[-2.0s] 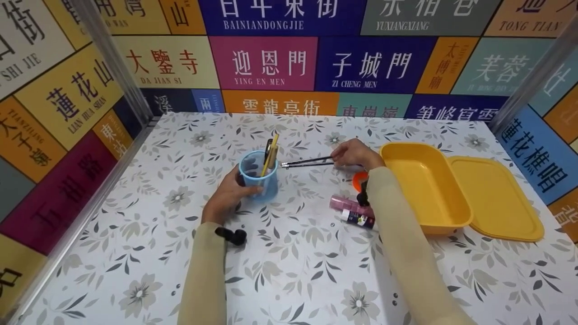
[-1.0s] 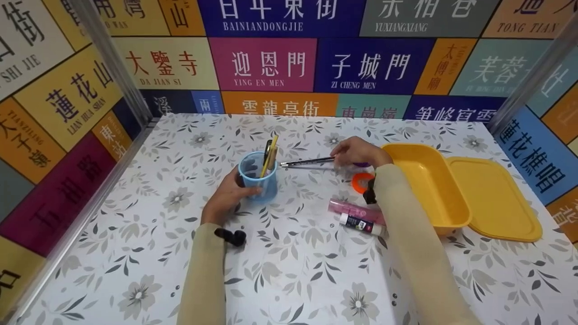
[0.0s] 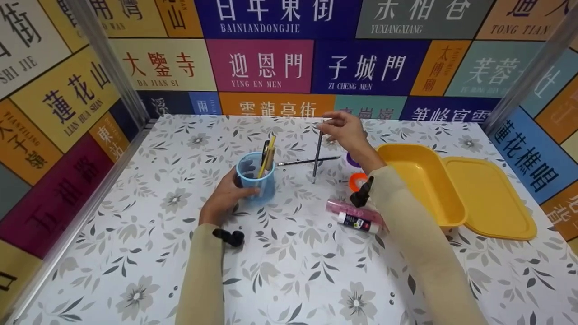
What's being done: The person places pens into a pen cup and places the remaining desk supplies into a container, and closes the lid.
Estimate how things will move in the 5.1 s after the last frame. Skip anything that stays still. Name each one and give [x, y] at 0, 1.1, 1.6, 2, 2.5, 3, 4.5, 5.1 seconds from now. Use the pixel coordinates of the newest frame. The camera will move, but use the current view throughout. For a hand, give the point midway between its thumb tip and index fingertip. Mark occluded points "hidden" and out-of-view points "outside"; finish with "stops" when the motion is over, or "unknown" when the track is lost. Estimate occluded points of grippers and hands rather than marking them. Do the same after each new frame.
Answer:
black pen: [318, 151] [288, 143] [276, 144] [271, 156] stops
right hand: [326, 118] [303, 109] [294, 108] [284, 125] [280, 136] [284, 140] [319, 145] [328, 152]

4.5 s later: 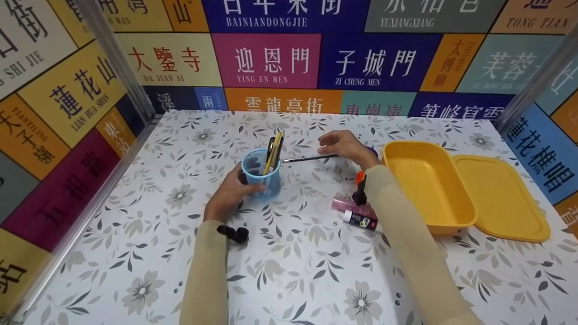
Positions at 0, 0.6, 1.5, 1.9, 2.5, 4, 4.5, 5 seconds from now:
black pen: [312, 158] [312, 158] [309, 162] [308, 159] [310, 148] [297, 137] [289, 142] [285, 147]
right hand: [325, 142] [334, 149] [336, 158] [334, 153] [330, 131] [318, 108] [313, 115] [303, 124]

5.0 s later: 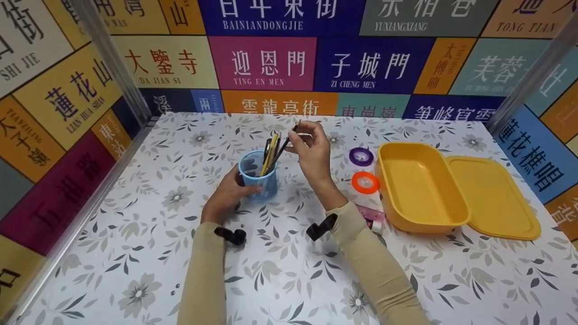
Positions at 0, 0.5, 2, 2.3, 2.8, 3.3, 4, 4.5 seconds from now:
right hand: [300, 125] [293, 133] [289, 146] [304, 149] [352, 152] [407, 140] [453, 145] [464, 159]

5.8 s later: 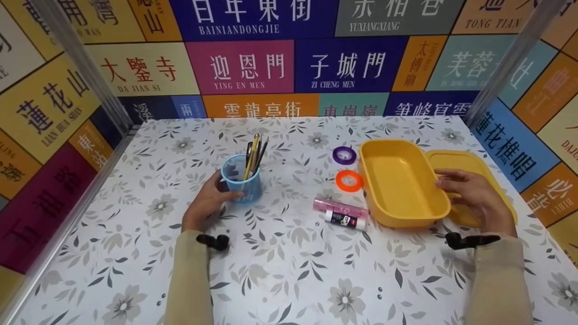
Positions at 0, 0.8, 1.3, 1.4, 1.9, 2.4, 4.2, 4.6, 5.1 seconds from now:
left hand: [246, 176] [224, 166] [207, 146] [207, 143] [219, 131] [264, 148] [323, 192] [327, 193] [328, 197]

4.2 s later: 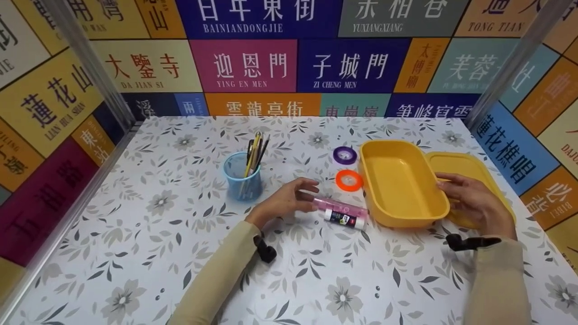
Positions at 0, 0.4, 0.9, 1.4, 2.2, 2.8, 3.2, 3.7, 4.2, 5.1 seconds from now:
pink translucent ruler: [340, 208] [340, 208] [340, 207] [333, 196] [311, 184] [310, 186] [311, 178] [336, 172] [375, 172] [407, 188]
left hand: [323, 191] [327, 192] [328, 196] [321, 178] [305, 159] [305, 160] [307, 152] [333, 145] [374, 144] [407, 156]

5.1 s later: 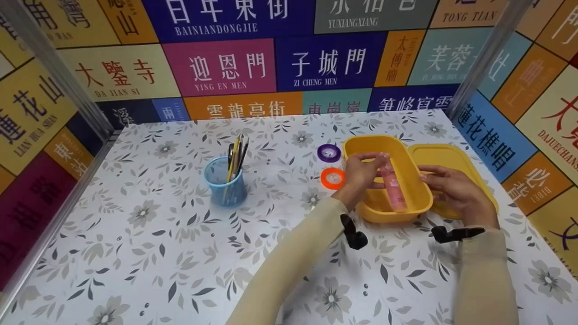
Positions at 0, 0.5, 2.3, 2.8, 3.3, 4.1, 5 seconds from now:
pink translucent ruler: [391, 182] [394, 186] [402, 189] stops
left hand: [388, 151] [391, 154] [375, 156] [361, 166] [344, 175] [327, 193] [327, 195]

